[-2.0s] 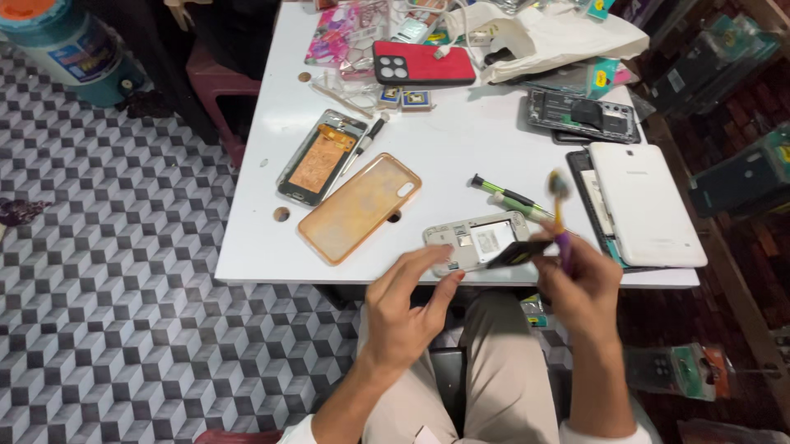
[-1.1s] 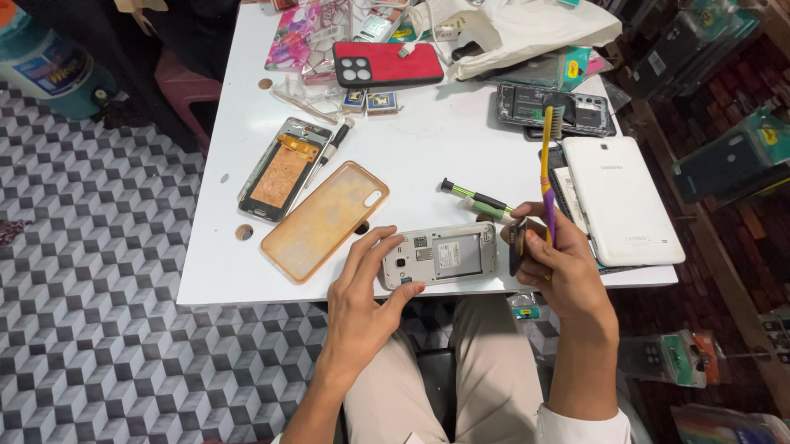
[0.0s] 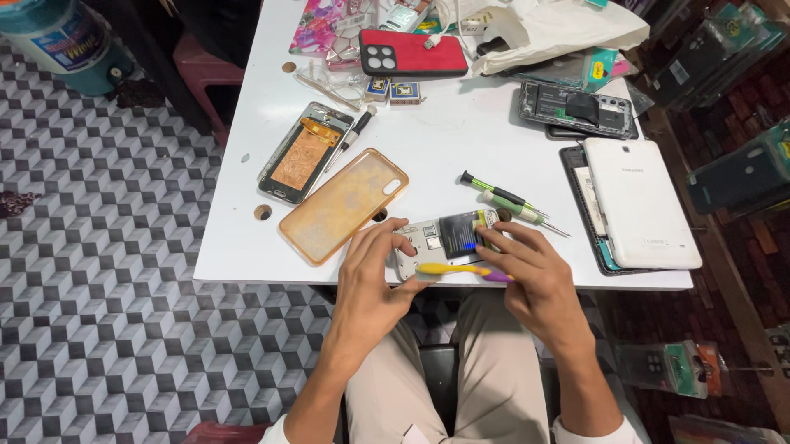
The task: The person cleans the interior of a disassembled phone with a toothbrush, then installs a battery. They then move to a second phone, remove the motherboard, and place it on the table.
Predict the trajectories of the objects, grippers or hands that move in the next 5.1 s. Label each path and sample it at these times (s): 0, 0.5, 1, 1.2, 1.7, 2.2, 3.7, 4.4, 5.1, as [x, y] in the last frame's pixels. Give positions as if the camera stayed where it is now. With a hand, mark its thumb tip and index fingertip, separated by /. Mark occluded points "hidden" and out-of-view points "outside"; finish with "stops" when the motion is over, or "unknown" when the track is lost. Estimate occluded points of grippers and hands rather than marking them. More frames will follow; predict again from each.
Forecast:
black phone battery: [463, 233] [463, 239] [464, 242] [463, 242] [469, 240] [470, 244] [473, 246] [493, 241] [527, 244]
yellow and purple toothbrush: [463, 270] [447, 245] [587, 215] [513, 221] [448, 244] [471, 223] [462, 265] [501, 227] [576, 190]
right hand: [515, 279]/[479, 247] [500, 261]/[468, 212] [524, 209]/[526, 183] [498, 236]/[525, 183] [449, 267]/[500, 204] [471, 239]/[494, 216] [472, 263]/[488, 228] [509, 249]/[511, 219] [540, 236]/[530, 218]

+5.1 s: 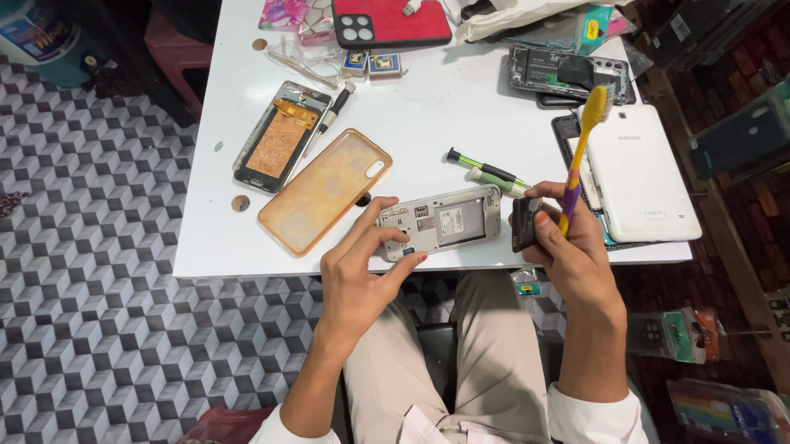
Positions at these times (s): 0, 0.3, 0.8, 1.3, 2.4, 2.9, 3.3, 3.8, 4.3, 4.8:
white phone without back cover: [439, 222] [439, 221] [437, 221] [436, 219] [447, 223] [447, 238] [442, 239] [435, 235] [441, 238] [435, 228]
black phone battery: [526, 223] [516, 227] [462, 224] [459, 219] [468, 225] [467, 235] [460, 237] [451, 229] [456, 233] hidden
yellow and purple toothbrush: [578, 163] [549, 175] [507, 180] [506, 181] [497, 169] [555, 153] [516, 137] [491, 240] [543, 214] [468, 224]
left hand: [421, 254]/[397, 241] [421, 254]/[397, 241] [424, 258]/[402, 249] [424, 260]/[404, 253] [426, 258]/[406, 251] [429, 269]/[403, 241] [425, 265]/[408, 223] [438, 275]/[400, 212] [417, 258]/[414, 225] [439, 239]/[447, 215]
right hand: [540, 214]/[529, 195] [524, 224]/[523, 196] [477, 224]/[496, 208] [472, 221]/[489, 203] [482, 217]/[487, 189] [527, 189]/[530, 172] [550, 161]/[548, 140] [522, 291]/[514, 258] [552, 270]/[558, 238] [486, 232]/[464, 210]

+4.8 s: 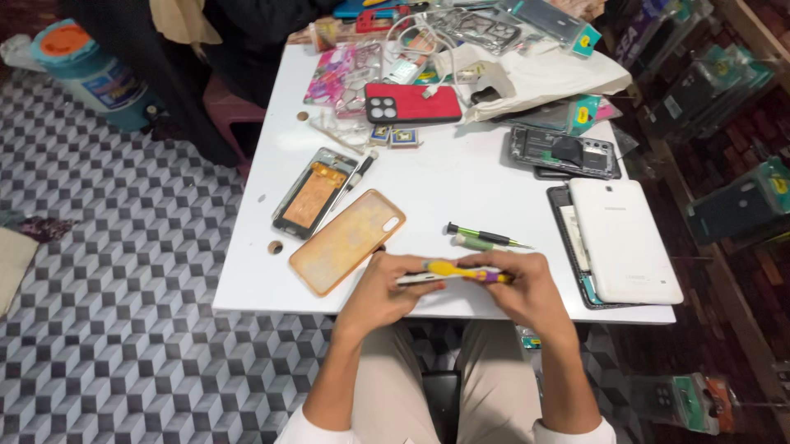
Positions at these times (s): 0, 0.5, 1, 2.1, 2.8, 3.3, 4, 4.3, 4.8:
white phone without back cover: [434, 276] [438, 269] [414, 230] [447, 141] [458, 137] stops
yellow and purple toothbrush: [467, 273] [466, 265] [467, 202] [498, 185] [495, 185] [642, 238] [604, 256] stops
black and green screwdriver: [486, 236] [486, 236] hidden hidden hidden [529, 218] [464, 146] hidden hidden
pale green screwdriver: [475, 244] [475, 244] hidden hidden hidden [521, 239] [473, 148] [493, 139] [495, 141]
white tablet back cover: [623, 241] [623, 241] [623, 241] [623, 241] [623, 241] [618, 234] [606, 236] stops
tablet body with exposed battery: [573, 244] [573, 244] [573, 244] [573, 244] [573, 244] [578, 236] [603, 239] stops
left hand: [440, 285]/[448, 264] [433, 283]/[426, 267] [392, 245]/[390, 208] [425, 165]/[455, 147] [438, 177]/[446, 160] [504, 246]/[517, 207] [441, 173]/[439, 167] [476, 158]/[463, 158] [500, 158]/[508, 137]
right hand: [483, 280]/[464, 259] [468, 283]/[464, 270] [478, 226]/[484, 211] [514, 221]/[528, 198] [506, 224]/[520, 195] [601, 278]/[672, 249] [586, 299]/[644, 259] stops

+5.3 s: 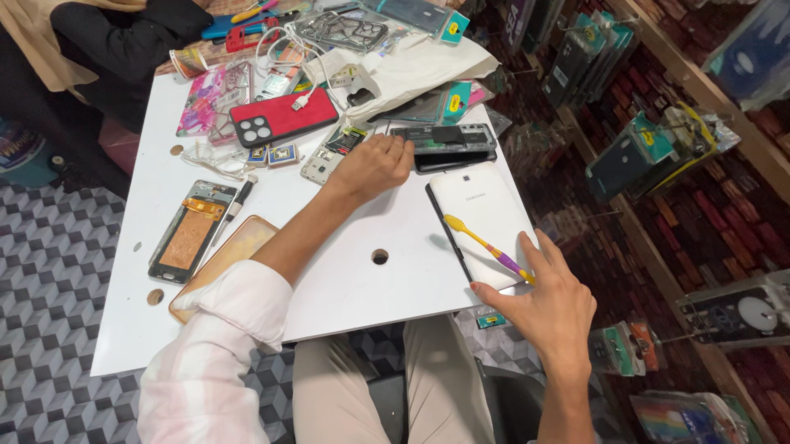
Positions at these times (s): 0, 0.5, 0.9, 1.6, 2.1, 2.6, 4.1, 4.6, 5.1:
yellow and purple toothbrush: [488, 248] [495, 247] [497, 246] [504, 243] [546, 246] [399, 336] [402, 224] [404, 224] [394, 227]
dark phone with exposed internals: [439, 138] [366, 201] [336, 253] [313, 294] [305, 304] [322, 311] [345, 294] stops
tablet body with exposed battery: [476, 231] [480, 229] [478, 232] [478, 232] [440, 252] [440, 252] hidden hidden hidden
left hand: [393, 157]/[403, 139] [316, 237]/[314, 217] [299, 303]/[297, 280] [273, 345]/[283, 325] [289, 342]/[267, 303] [331, 358]/[278, 304] [321, 336]/[292, 269] [321, 330]/[290, 270] [308, 315]/[298, 266]
right hand: [475, 292]/[527, 242] [480, 292]/[531, 241] [484, 290]/[531, 241] [491, 287]/[536, 237] [508, 279]/[545, 255] [387, 364]/[383, 354] [399, 267]/[401, 253] [409, 261]/[403, 244] [399, 259]/[394, 241]

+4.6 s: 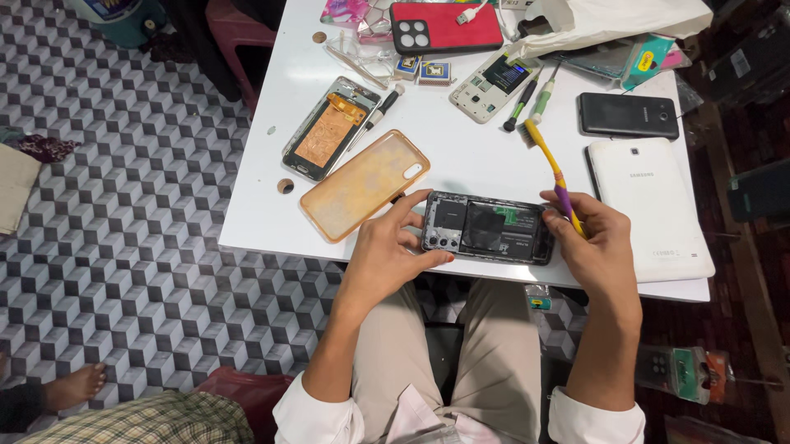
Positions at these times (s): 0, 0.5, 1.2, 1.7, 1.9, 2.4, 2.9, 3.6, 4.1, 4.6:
yellow and purple toothbrush: [555, 176] [548, 176] [720, 210] [637, 232] [659, 194] [674, 170] [671, 169] [659, 146] [620, 185] [677, 207]
dark phone with exposed internals: [488, 228] [488, 229] [414, 142] [389, 135] [416, 149] [365, 118] [367, 112] stops
white tablet back cover: [650, 207] [650, 207] [644, 199] [594, 206] [583, 203] [586, 209] [586, 208] [598, 206] [548, 214] [533, 210]
tablet body with exposed battery: hidden hidden [633, 202] hidden hidden hidden hidden [578, 210] [559, 224] [536, 243]
left hand: [447, 257]/[427, 190] [442, 239]/[434, 188] [403, 195]/[373, 157] [395, 184]/[369, 157] [402, 192]/[382, 156] [354, 154]/[326, 127] [356, 129]/[331, 112] [598, 308]/[533, 215] [493, 268]/[497, 189] [477, 252]/[476, 180]
right hand: [548, 216]/[544, 197] [540, 211]/[538, 191] [687, 230]/[725, 229] [617, 262]/[641, 256] [652, 227]/[667, 214] [651, 207]/[655, 189] [647, 206]/[652, 186] [629, 184]/[661, 162] [626, 205]/[623, 196] [649, 215]/[636, 219]

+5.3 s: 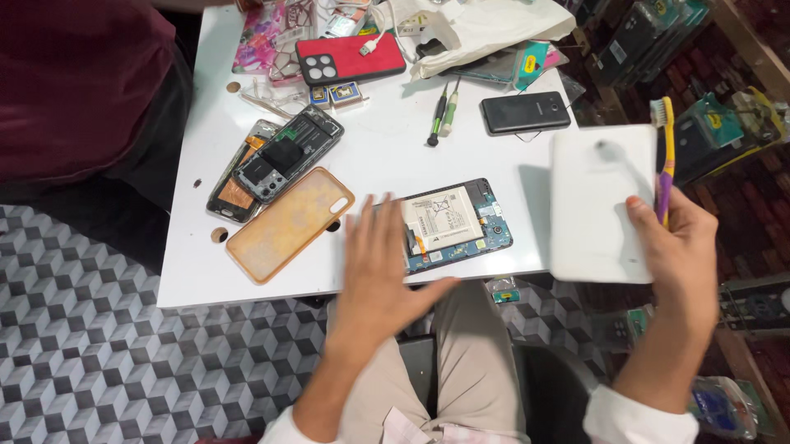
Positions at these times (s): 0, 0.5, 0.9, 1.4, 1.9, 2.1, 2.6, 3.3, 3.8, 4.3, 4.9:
yellow and purple toothbrush: [667, 160] [595, 164] [520, 171] [508, 167] [496, 164] stops
black and green screwdriver: [438, 117] [438, 117] [438, 117] [440, 109] [455, 169] [438, 153] [437, 150] [574, 209] [562, 198] [546, 199] [544, 200]
white tablet back cover: [605, 203] [561, 203] [551, 187] stops
tablet body with exposed battery: [444, 226] [441, 230] [435, 233] [431, 237] [430, 239] [427, 241] [431, 241] [425, 246] stops
left hand: [454, 280]/[396, 203] [412, 277]/[368, 207] [408, 280]/[368, 213] [407, 279]/[365, 211] [406, 286]/[365, 218] [402, 287]/[364, 220] [404, 286]/[372, 228] [374, 295]/[368, 279] [371, 290]/[367, 279] [374, 293]/[366, 277] [379, 293]/[367, 278]
right hand: [628, 199]/[637, 174] [589, 188]/[617, 180] [542, 189]/[544, 175] [420, 153]/[442, 145] [450, 170]/[458, 165] [430, 167]/[441, 145] [456, 173]/[430, 157] [546, 203]/[584, 194] [532, 212]/[596, 179] [512, 215]/[591, 167] [511, 211]/[581, 175]

